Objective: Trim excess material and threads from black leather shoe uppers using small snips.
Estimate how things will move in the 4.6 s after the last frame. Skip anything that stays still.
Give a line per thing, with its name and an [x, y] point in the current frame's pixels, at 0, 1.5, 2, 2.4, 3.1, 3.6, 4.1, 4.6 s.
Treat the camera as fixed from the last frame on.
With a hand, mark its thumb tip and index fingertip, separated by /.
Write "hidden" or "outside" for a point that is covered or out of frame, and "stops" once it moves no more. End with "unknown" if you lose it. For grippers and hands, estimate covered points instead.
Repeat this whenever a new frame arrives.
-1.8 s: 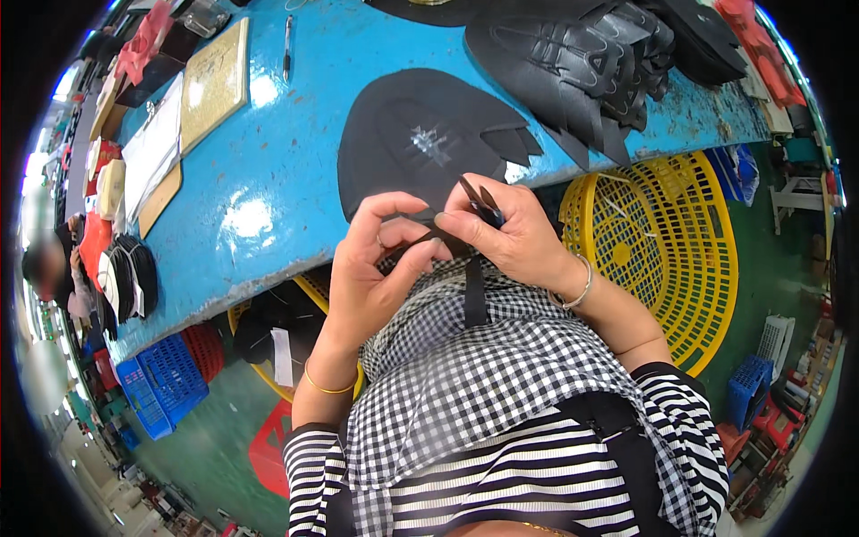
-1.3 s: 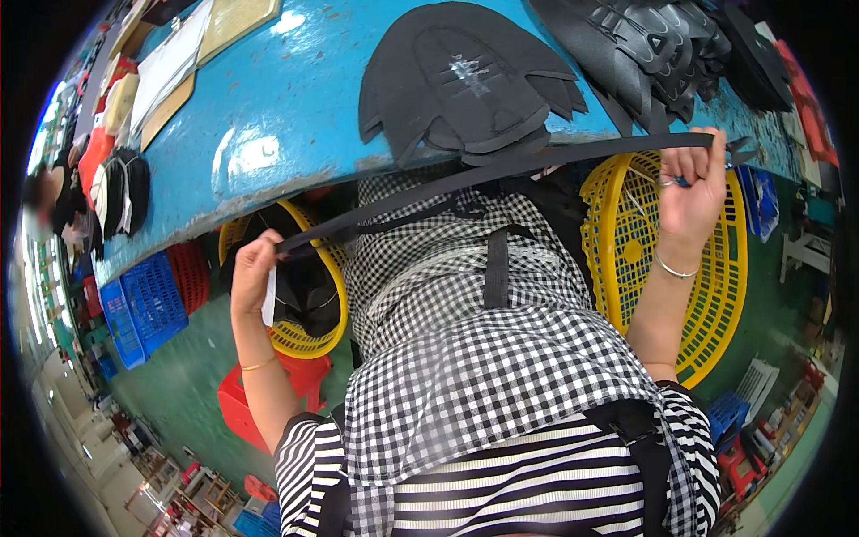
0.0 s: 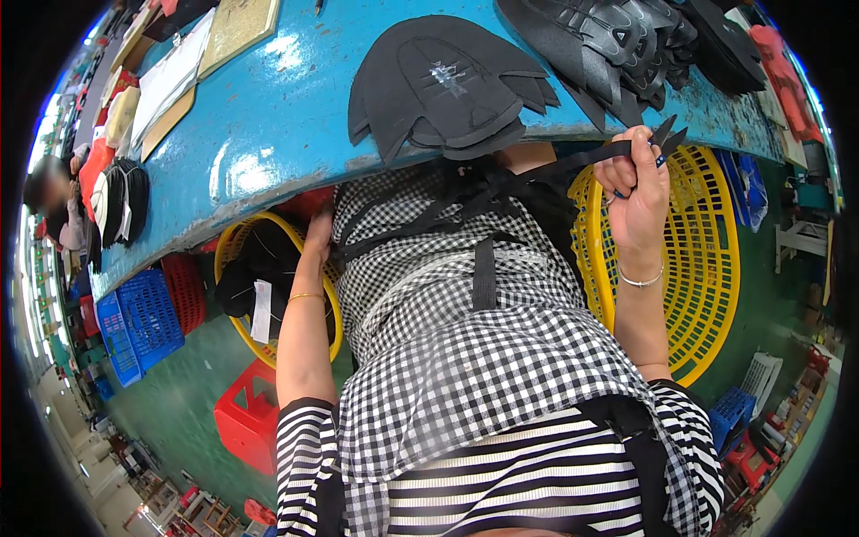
blue-handled thread snips: [652, 153] [581, 142] [534, 207] [533, 126] [543, 94] [496, 140] [481, 91] [463, 122]
long black fabric strip: [517, 184] [504, 177] [473, 213] [394, 218] [303, 167] [283, 185] [303, 165] [315, 153]
left hand: [328, 197]/[341, 194] [337, 218]/[341, 212] [467, 231]/[466, 208] [244, 232]/[247, 222] [447, 120]/[441, 116] [433, 117]/[424, 104] [419, 98]/[407, 90] [410, 60]/[410, 66]
right hand: [639, 134]/[630, 156] [550, 133]/[542, 150] [490, 218]/[485, 208] [512, 149]/[509, 124] [530, 105]/[533, 96] [514, 135]/[508, 118] [476, 101]/[475, 79] [480, 122]/[461, 100]

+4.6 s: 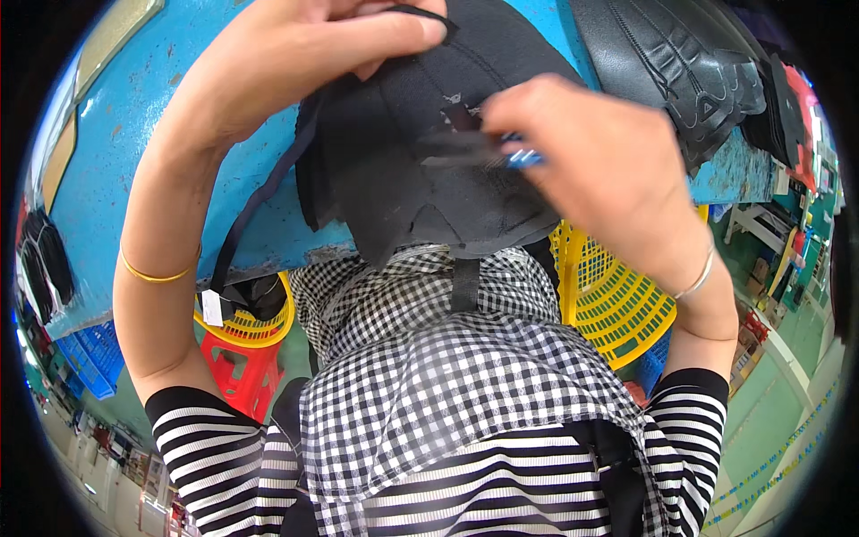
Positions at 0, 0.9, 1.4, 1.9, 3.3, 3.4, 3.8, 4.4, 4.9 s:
blue-handled thread snips: [494, 150] [707, 153] [520, 164] [508, 119] [582, 77] [611, 86] [700, 128] [533, 159] [506, 112]
long black fabric strip: [268, 185] [288, 220] [294, 221] [306, 206] [279, 151] [298, 151] [293, 224] [311, 201] [314, 199]
black leather shoe upper: hidden [470, 159] [470, 159] [470, 159] [472, 135] [653, 126] [643, 101] stops
left hand: [431, 33]/[424, 37] [481, 150]/[475, 151] [475, 122]/[456, 90] [470, 95]/[453, 80] outside [427, 1]/[407, 6] [476, 149]/[465, 135] [459, 115]/[432, 93] [463, 105]/[440, 91]
right hand: [516, 152]/[501, 120] [717, 141]/[694, 113] [524, 174]/[540, 158] [524, 136]/[532, 118] [575, 106]/[562, 70] [704, 115]/[700, 76] [694, 141]/[686, 118] [533, 165]/[535, 151] [505, 126]/[526, 108]

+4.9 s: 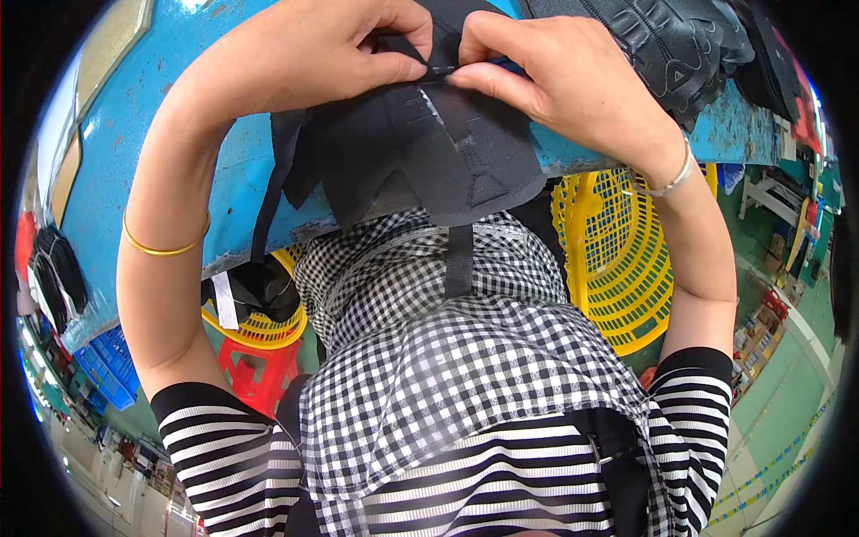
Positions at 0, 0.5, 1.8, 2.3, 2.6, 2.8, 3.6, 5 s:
blue-handled thread snips: [463, 67] [389, 163] [471, 111] [440, 50] [434, 47] [435, 40] hidden [451, 93]
long black fabric strip: [277, 181] [227, 157] [269, 176] [263, 178] [263, 184] [266, 179] [230, 178] [271, 183]
black leather shoe upper: hidden hidden [395, 102] [395, 102] [395, 102] [395, 102] [643, 31] [583, 26]
left hand: [417, 68]/[394, 60] outside [382, 63]/[355, 60] [367, 51]/[352, 54] [370, 50]/[364, 48] [369, 32]/[365, 32] [318, 52]/[313, 51] [381, 70]/[370, 69]
right hand: [461, 81]/[487, 62] [433, 157]/[445, 131] [474, 120]/[470, 101] [428, 59]/[468, 37] [413, 64]/[452, 43] [422, 60]/[460, 38] [719, 25]/outside [461, 93]/[457, 74]

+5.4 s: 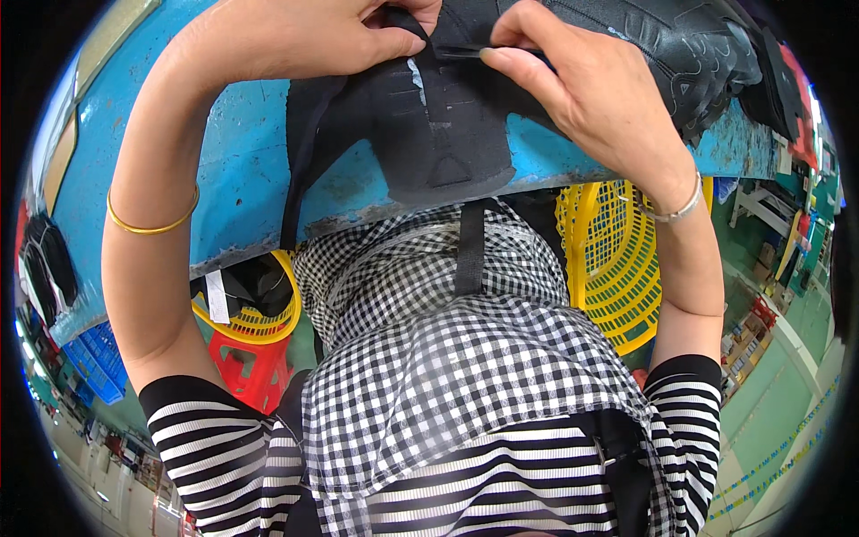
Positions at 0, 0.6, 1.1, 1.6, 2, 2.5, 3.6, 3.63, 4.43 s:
blue-handled thread snips: [483, 52] [469, 134] [426, 191] [523, 189] [674, 50] [661, 50] [621, 12] [625, 12] [613, 22]
long black fabric strip: [297, 175] [291, 176] [295, 175] [328, 78] [448, 281] hidden hidden hidden hidden
black leather shoe upper: [427, 97] [427, 97] [427, 97] [441, 115] [445, 141] [445, 141] [445, 141] [445, 141] [392, 169]
left hand: [406, 44]/[390, 42] [391, 39]/[385, 31] [398, 27]/[396, 10] [323, 105]/[329, 98] [536, 149]/[592, 127] [517, 42]/[588, 19] [502, 50]/[575, 24] [502, 50]/[575, 23] [403, 83]/[377, 62]
right hand: [485, 65]/[511, 43] [480, 119]/[479, 97] [453, 181]/[456, 169] [536, 175]/[525, 154] [659, 45]/[661, 37] [647, 45]/[659, 33] [592, 3]/outside [599, 2]/outside [608, 23]/[630, 19]

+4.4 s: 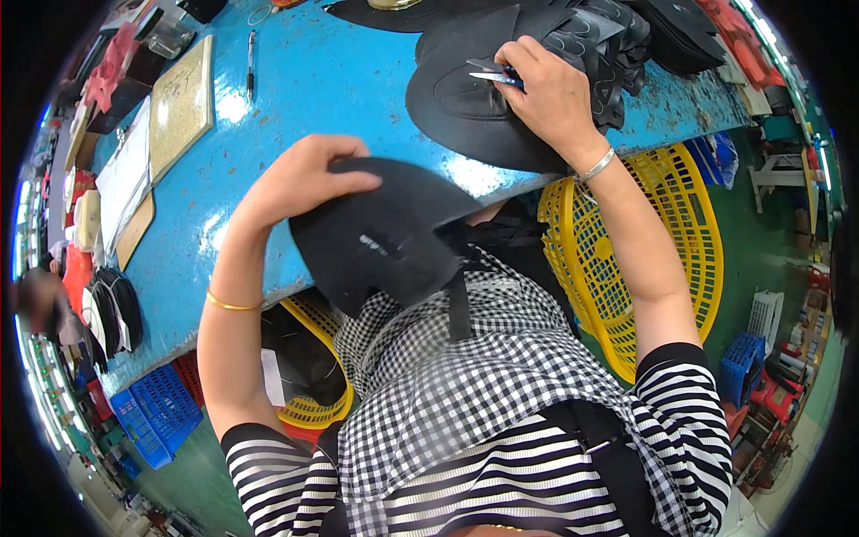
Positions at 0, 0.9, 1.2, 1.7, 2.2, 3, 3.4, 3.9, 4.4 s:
blue-handled thread snips: [499, 75] [667, 52] [649, 54] [558, 78] [681, 195] [588, 173] outside outside outside
black leather shoe upper: [483, 97] [483, 97] [483, 97] [492, 100] [531, 211] [500, 97] [500, 112] [496, 138] [468, 202]
black leather shoe upper: [378, 239] [481, 113] [454, 41] outside [485, 80] hidden hidden hidden hidden
large stack of black shoe uppers: [544, 67] [544, 67] [544, 67] [544, 67] [544, 67] [544, 67] [559, 60] [546, 68] [507, 107]
left hand: [369, 179]/[353, 169] [424, 76]/[416, 73] [380, 16]/[375, 5] [257, 2]/outside [396, 85]/[417, 72] [446, 100]/[427, 49] [451, 108]/[439, 35] [451, 125]/[423, 71] [417, 204]/[393, 145]
right hand: [499, 78]/[508, 65] [636, 46]/[617, 49] [613, 53]/[604, 57] [531, 118]/[550, 64] [609, 215]/[620, 188] [571, 162]/[564, 151] outside outside [531, 12]/[539, 31]

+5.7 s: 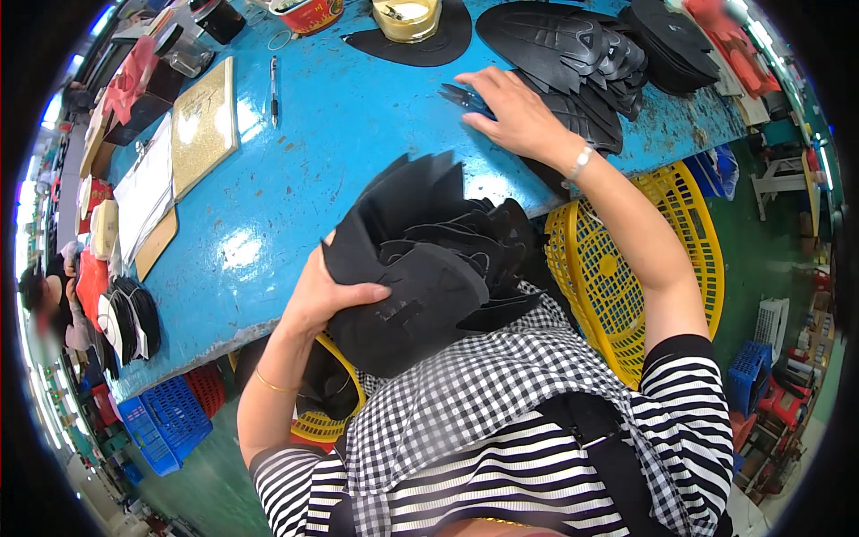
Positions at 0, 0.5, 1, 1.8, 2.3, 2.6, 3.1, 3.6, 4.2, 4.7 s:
blue-handled thread snips: [467, 99] [471, 109] [471, 109] [471, 109] [471, 109] [474, 105] [348, 148] stops
large stack of black shoe uppers: [429, 262] [297, 212] [352, 198] [352, 182] [328, 182] [225, 239] [203, 243] stops
small stack of black shoe uppers: [570, 56] [570, 56] [570, 56] [570, 56] [570, 56] [570, 56] [570, 56] [549, 100] [546, 143] [514, 212]
left hand: [387, 299]/[375, 235] [264, 282]/[264, 236] [329, 260]/[304, 232] [310, 266]/[308, 235] [312, 247]/[285, 206] [201, 262]/[200, 250] [179, 286]/[160, 304] [454, 194]/[431, 109] [514, 247]/[546, 174] [477, 234]/[452, 155]
right hand: [469, 112]/[465, 80] [453, 294]/[392, 184] [431, 232]/[421, 139] [412, 229]/[432, 95] [400, 226]/[419, 110] [490, 119]/[489, 100] [427, 37]/[427, 32] [556, 45]/[559, 26] [578, 58]/[588, 73] [531, 127]/[520, 110]

